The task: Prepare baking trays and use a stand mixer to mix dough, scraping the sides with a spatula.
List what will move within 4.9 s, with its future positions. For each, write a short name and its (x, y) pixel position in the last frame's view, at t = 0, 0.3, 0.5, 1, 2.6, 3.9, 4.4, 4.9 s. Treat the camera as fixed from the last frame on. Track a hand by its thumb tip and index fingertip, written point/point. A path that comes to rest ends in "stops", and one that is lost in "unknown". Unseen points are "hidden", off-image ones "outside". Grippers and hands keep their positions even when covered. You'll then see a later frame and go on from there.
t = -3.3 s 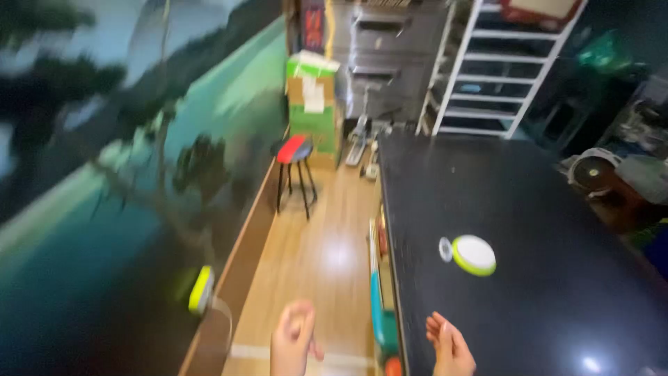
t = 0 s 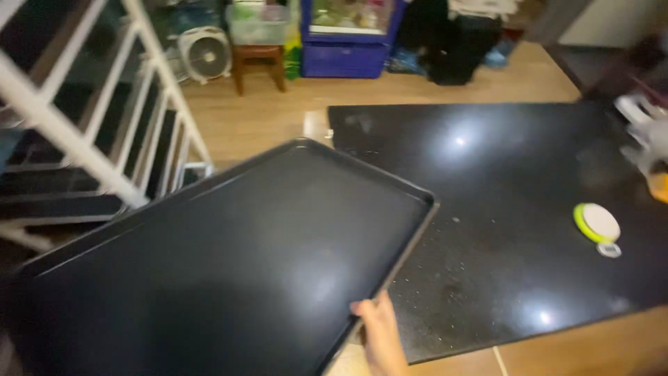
black baking tray: (214, 277) (332, 227) (370, 200) (420, 167) hidden (419, 135) stops
black baking tray: hidden hidden hidden hidden outside outside (134, 342) (402, 325)
right hand: (355, 308)/(358, 285) (416, 278)/(417, 269) (432, 247)/(432, 240) (453, 207)/(455, 223) unknown

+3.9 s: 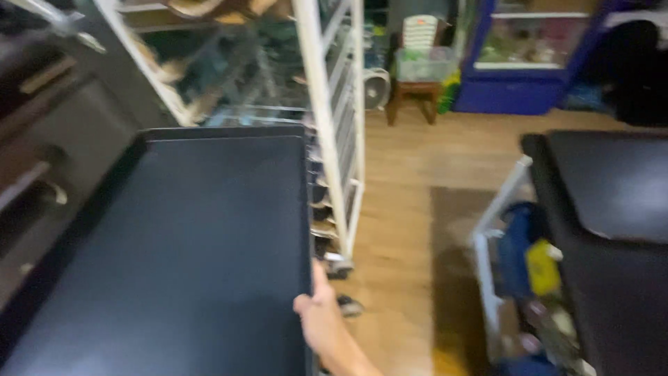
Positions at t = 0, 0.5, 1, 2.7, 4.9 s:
black baking tray: (183, 261) (429, 339) outside hidden hidden
wire cooling rack: (269, 152) (269, 152) hidden (245, 123) hidden
right hand: (298, 303)/(301, 254) outside outside (453, 162)/(450, 157) outside

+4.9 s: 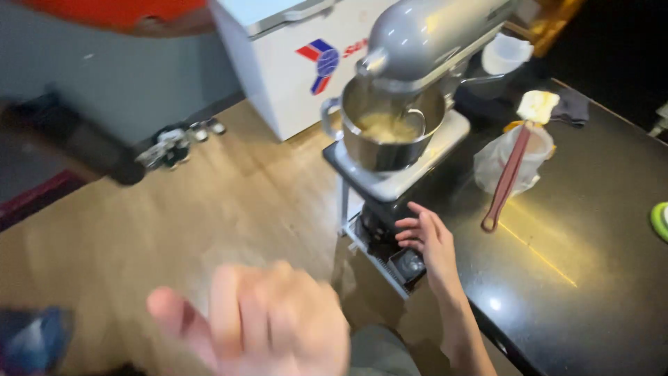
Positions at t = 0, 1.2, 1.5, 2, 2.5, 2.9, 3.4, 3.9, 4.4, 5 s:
steel mixing bowl: (390, 127) (391, 135) (389, 146) (386, 140) (386, 133) stops
left hand: (171, 254)/(237, 288) (333, 96)/(341, 121) (329, 98)/(335, 122) (328, 95)/(333, 119) stops
right hand: (426, 216)/(411, 208) (476, 117)/(461, 116) (459, 123)/(457, 122) (461, 104)/(460, 104) (444, 106)/(450, 101) (441, 110)/(442, 108) (441, 104)/(442, 103) (445, 106)/(444, 106) (444, 104)/(452, 103) (448, 102)/(452, 101)

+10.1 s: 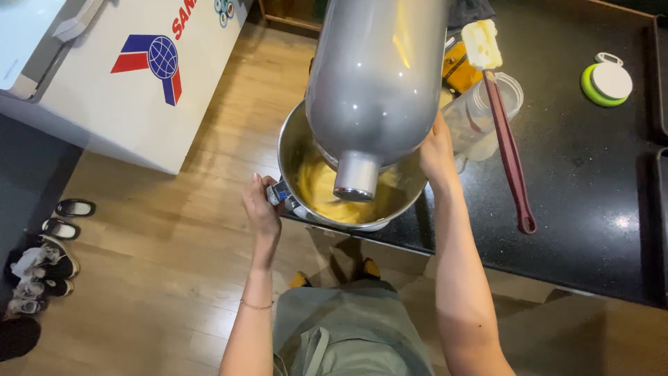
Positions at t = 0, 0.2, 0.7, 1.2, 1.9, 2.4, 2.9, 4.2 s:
left hand: (253, 176)/(276, 191) (254, 175)/(277, 194) (257, 174)/(283, 191) (250, 177)/(274, 189) (234, 187)/(265, 199) (235, 191)/(271, 194) (253, 187)/(276, 182) (352, 243)/(389, 211)
right hand: (418, 115)/(415, 101) (417, 117)/(415, 103) (418, 122)/(412, 114) (454, 117)/(441, 104) (453, 166)/(425, 160) (452, 165)/(422, 159) (457, 152)/(431, 146) (391, 87)/(385, 92)

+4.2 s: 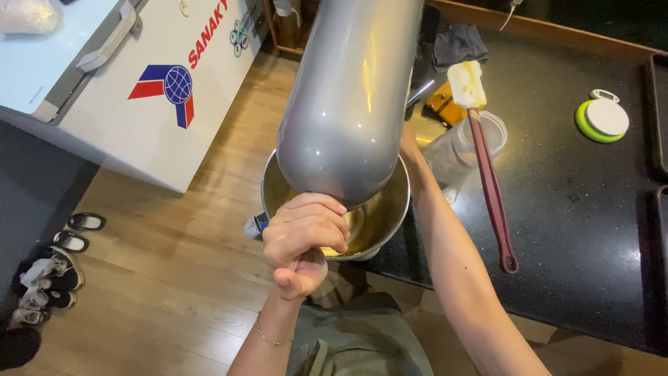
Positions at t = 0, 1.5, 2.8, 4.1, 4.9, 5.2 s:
steel mixing bowl: (335, 203) (335, 203) (335, 203) (335, 203) (335, 203) (340, 189)
silver stand mixer head: (350, 107) (350, 107) (350, 107) (356, 30) (370, 41) (370, 41)
red-handled spatula: (485, 167) (485, 167) (485, 167) (509, 157) (482, 203) (429, 157)
left hand: (276, 278)/(338, 244) (269, 278)/(335, 242) (263, 288)/(335, 250) (295, 25)/(363, 80) (238, 197)/(261, 202) (246, 204)/(273, 212)
right hand: (379, 117)/(374, 122) (369, 136)/(380, 119) (384, 127)/(382, 119) (501, 201)/(485, 209) (471, 213)/(486, 208) (423, 162)/(410, 144)

